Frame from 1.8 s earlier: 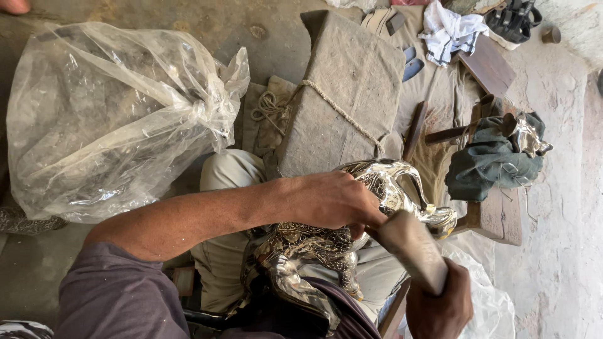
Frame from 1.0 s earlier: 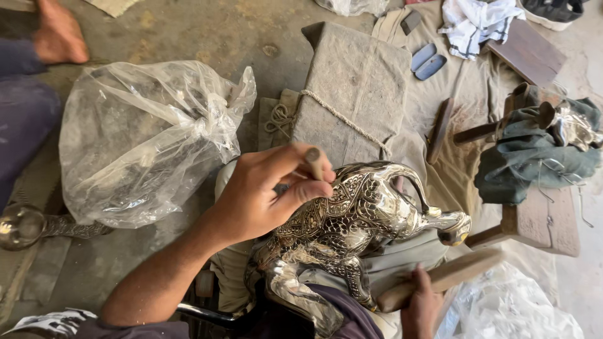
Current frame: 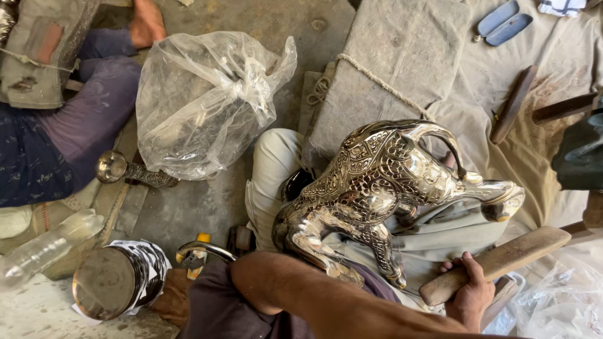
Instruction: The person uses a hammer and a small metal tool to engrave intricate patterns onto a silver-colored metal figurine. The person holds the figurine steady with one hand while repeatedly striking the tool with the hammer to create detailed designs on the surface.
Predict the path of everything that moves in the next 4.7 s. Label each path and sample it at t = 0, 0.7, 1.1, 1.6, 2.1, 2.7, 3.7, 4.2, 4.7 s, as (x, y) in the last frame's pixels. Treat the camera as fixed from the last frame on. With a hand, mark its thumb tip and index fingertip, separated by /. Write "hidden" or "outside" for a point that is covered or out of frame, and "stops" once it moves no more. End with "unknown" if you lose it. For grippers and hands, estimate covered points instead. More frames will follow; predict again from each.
flat wooden mallet stick: (495, 264) (488, 266) (487, 267) (485, 268) (502, 260) (539, 222) (527, 251) (466, 264) (523, 266)
small metal engraving chisel: hidden (258, 172) (283, 166) (306, 158) (379, 149) (382, 170) (399, 142) (430, 191) (426, 190)
right hand: (469, 257)/(464, 259) (463, 256)/(458, 255) (462, 257)/(457, 257) (459, 258)/(454, 260) (463, 257)/(471, 262) (529, 208)/(533, 183) (490, 265)/(515, 269) (460, 275)/(487, 266) (467, 262)/(490, 254)

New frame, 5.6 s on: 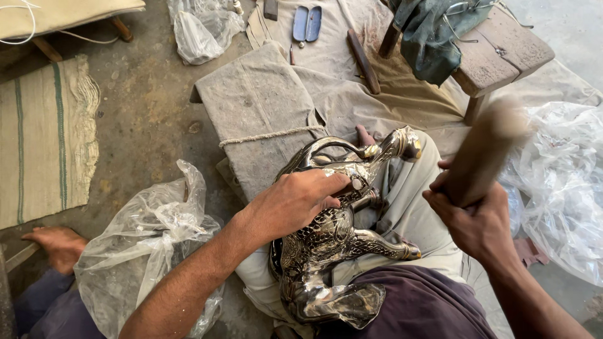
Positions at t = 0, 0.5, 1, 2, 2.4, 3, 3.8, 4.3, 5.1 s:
engraved silver elephant figurine: (325, 229) (325, 229) (327, 215) (338, 216) (320, 227) (323, 220) (338, 232) stops
flat wooden mallet stick: (476, 165) (434, 212) (415, 253) (427, 263) (417, 246) (417, 258) (427, 143) (371, 136) (349, 102)
small metal engraving chisel: (352, 186) (276, 185) (236, 229) (285, 259) (287, 252) (322, 266) (307, 168) (317, 172) (312, 172)
left hand: (342, 207)/(344, 185) (295, 204)/(289, 187) (253, 239)/(242, 232) (293, 272)/(307, 275) (289, 272)/(306, 286) (320, 280)/(328, 294) (321, 184)/(310, 157) (330, 186)/(323, 174) (328, 184)/(321, 176)
right hand: (431, 194)/(443, 168) (427, 242)/(429, 217) (431, 287)/(408, 251) (433, 304)/(415, 270) (442, 297)/(428, 285) (448, 296)/(429, 287) (426, 185)/(424, 161) (402, 162)/(386, 120) (391, 126)/(377, 106)

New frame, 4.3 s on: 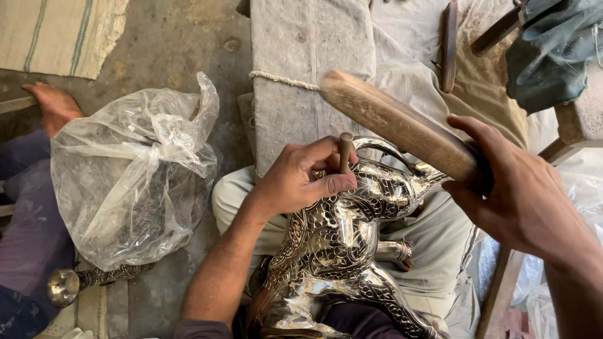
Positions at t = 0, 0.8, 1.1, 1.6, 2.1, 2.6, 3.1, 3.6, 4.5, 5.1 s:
flat wooden mallet stick: (429, 141) (425, 86) (416, 120) (412, 93) (407, 123) (408, 116) (423, 110) (411, 135) (388, 129) (400, 81)
small metal engraving chisel: (345, 158) (339, 156) (342, 158) (344, 155) (345, 158) (344, 157) (339, 164) (358, 166) (336, 164) (334, 162)
left hand: (352, 182)/(351, 164) (352, 179)/(347, 165) (353, 180)/(351, 165) (353, 179)/(353, 162) (353, 179)/(355, 161) (354, 180)/(355, 161) (351, 188)/(341, 175) (357, 188)/(358, 174) (342, 183)/(344, 172) (338, 184)/(343, 173)
right hand: (452, 188)/(459, 129) (463, 140)/(459, 107) (465, 139)/(458, 111) (463, 145)/(457, 115) (449, 134)/(447, 111) (464, 144)/(458, 118) (456, 137)/(459, 101) (458, 160)/(453, 128) (432, 146)/(427, 128) (417, 154)/(418, 128)

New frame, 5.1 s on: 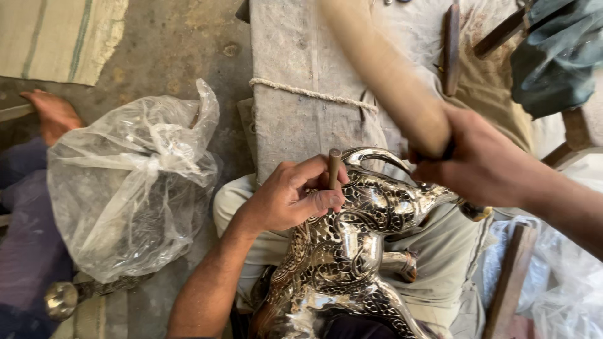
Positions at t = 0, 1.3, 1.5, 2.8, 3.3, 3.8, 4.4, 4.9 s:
flat wooden mallet stick: (400, 89) (398, 96) (392, 143) (443, 86) (411, 122) (424, 108) (398, 159) (461, 95)
small metal engraving chisel: (334, 174) (336, 176) (341, 181) (340, 174) (344, 180) (344, 178) (340, 188) (345, 174)
left hand: (338, 197)/(343, 185) (341, 201)/(348, 187) (343, 202)/(349, 188) (341, 201)/(346, 187) (345, 209)/(348, 194) (346, 205)/(347, 192) (345, 213)/(348, 197) (344, 201)/(347, 188)
right hand: (419, 164)/(419, 137) (431, 162)/(435, 139) (438, 160)/(435, 144) (431, 175)/(439, 141) (448, 179)/(446, 157) (429, 177)/(433, 144) (437, 182)/(433, 150) (439, 175)/(450, 146)

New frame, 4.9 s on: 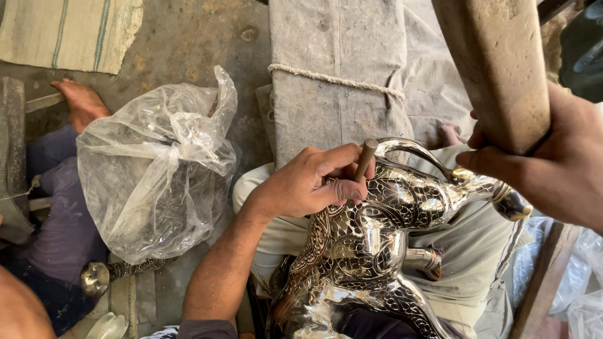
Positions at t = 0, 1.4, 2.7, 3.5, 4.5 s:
flat wooden mallet stick: (499, 75) (449, 132) (582, 100) (548, 81) (506, 91)
left hand: (363, 192)/(367, 178) (364, 197)/(373, 181) (376, 195)/(368, 172) (372, 194)/(366, 176) (370, 185)/(360, 174)
right hand: (469, 165)/(483, 133) (471, 171)/(479, 135) (543, 164)/(534, 114) (513, 154)/(520, 104) (530, 138)/(522, 91)

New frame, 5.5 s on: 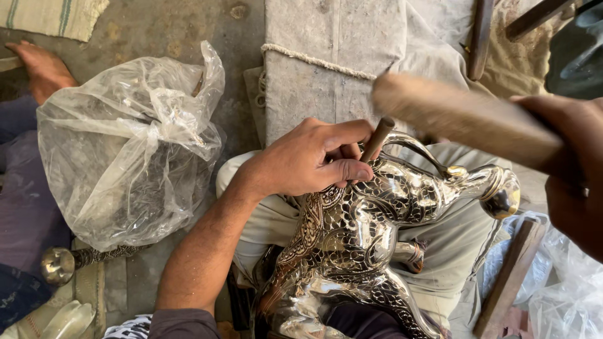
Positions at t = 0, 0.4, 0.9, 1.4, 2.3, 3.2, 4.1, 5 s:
flat wooden mallet stick: (495, 132) (529, 119) (480, 168) (560, 132) (506, 97) (505, 96) (489, 105) (498, 104)
small metal engraving chisel: (376, 142) (381, 144) (390, 143) (386, 146) (386, 145) (382, 139) (384, 138) (383, 125)
left hand: (371, 173)/(372, 155) (373, 177)/(376, 157) (383, 179)/(388, 157) (381, 181)/(374, 162) (386, 174)/(366, 161) (379, 170)/(371, 157) (378, 168)/(381, 156) (373, 155)/(383, 143)
right hand: (553, 150)/(533, 96) (555, 168)/(526, 124) (527, 178)/(506, 137) (544, 147)/(531, 101) (527, 140)/(520, 90) (542, 132)/(533, 83) (522, 139)/(519, 113) (530, 126)/(537, 89)

